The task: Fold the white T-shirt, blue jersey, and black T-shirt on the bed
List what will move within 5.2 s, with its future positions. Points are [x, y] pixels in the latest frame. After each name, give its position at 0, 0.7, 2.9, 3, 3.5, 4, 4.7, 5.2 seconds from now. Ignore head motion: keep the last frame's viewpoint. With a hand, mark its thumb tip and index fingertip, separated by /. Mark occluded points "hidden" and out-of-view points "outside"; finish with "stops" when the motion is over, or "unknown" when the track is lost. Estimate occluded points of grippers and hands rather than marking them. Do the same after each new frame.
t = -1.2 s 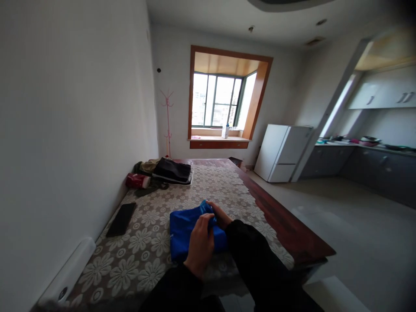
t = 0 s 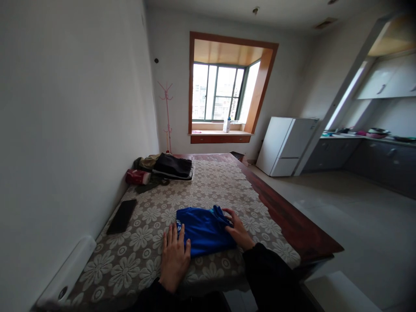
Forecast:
blue jersey: [205, 231] [204, 230] [258, 206] stops
black T-shirt with chest logo: [173, 164] [173, 164] [173, 164] [173, 164] [173, 164] [173, 164] [175, 163] [183, 155]
left hand: [187, 241]/[184, 226] [187, 242]/[183, 225] [187, 245]/[186, 227] [187, 245]/[187, 227] [189, 243]/[188, 228] [193, 200]/[194, 195] [188, 175]/[188, 174] [173, 149]/[175, 151]
right hand: [228, 228]/[223, 210] [226, 224]/[225, 220] [276, 202]/[272, 194] [268, 200]/[264, 192] [237, 200]/[240, 193] [237, 200]/[241, 192] [241, 197]/[245, 189] [242, 193]/[245, 185]

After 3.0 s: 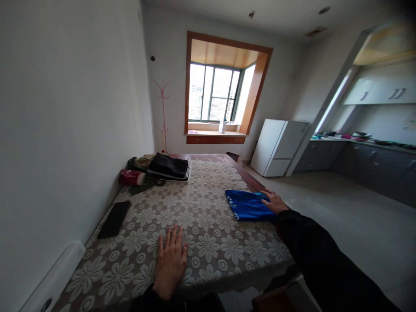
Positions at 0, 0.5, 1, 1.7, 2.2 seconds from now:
black T-shirt with chest logo: [168, 165] [168, 165] [168, 165] [170, 163] [179, 155]
left hand: [183, 246]/[182, 229] [184, 245]/[183, 229] [189, 200]/[189, 195] [183, 175]/[183, 174] [169, 148]/[171, 150]
right hand: [262, 199]/[259, 191] [232, 200]/[235, 193] [232, 200]/[236, 192] [236, 197]/[240, 188] [237, 193]/[240, 185]

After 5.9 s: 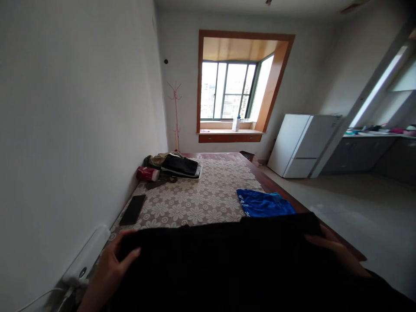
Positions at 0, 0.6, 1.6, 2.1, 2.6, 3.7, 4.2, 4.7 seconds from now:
black T-shirt with chest logo: [218, 260] [196, 198] [197, 198] [194, 197] [197, 196] [199, 187] [195, 196] [196, 198]
left hand: [139, 251]/[135, 237] [166, 189]/[165, 184] [169, 191]/[170, 190] [166, 191]/[160, 188] [165, 186]/[161, 188] [168, 187]/[163, 183] [161, 189]/[154, 182] [160, 191]/[157, 184]
right hand: [303, 235]/[298, 222] [226, 188]/[225, 183] [222, 190]/[223, 188] [222, 188]/[223, 185] [162, 225]/[164, 195] [234, 171]/[234, 168] [237, 195]/[239, 184] [233, 190]/[230, 187]

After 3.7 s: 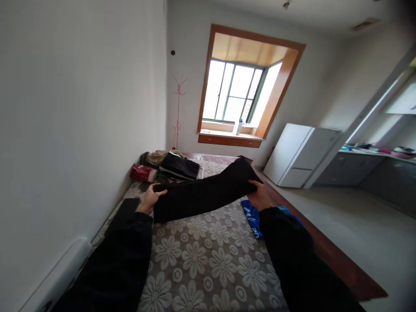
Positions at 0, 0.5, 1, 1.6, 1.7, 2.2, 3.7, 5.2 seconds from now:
black T-shirt with chest logo: [205, 194] [198, 203] [198, 204] [199, 203] [199, 204] [202, 204] [206, 245] [211, 282]
left hand: [168, 190]/[162, 186] [159, 191]/[152, 183] [158, 193]/[155, 186] [158, 192]/[159, 189] [159, 193]/[160, 190] [165, 210]/[168, 215] [121, 291]/[119, 283] unknown
right hand: [246, 180]/[246, 176] [245, 206]/[247, 193] [239, 199]/[236, 195] [240, 197]/[238, 191] [240, 198]/[236, 188] [236, 200]/[231, 186] [283, 283]/[274, 266] outside/[398, 306]

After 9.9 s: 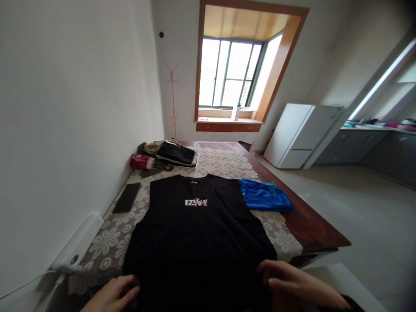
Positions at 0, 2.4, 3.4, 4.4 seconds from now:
black T-shirt with chest logo: [198, 238] [197, 228] [196, 217] [196, 217]
right hand: [270, 283]/[257, 272] [255, 207]/[252, 204] [222, 178]/[222, 178] [212, 173]/[213, 173]

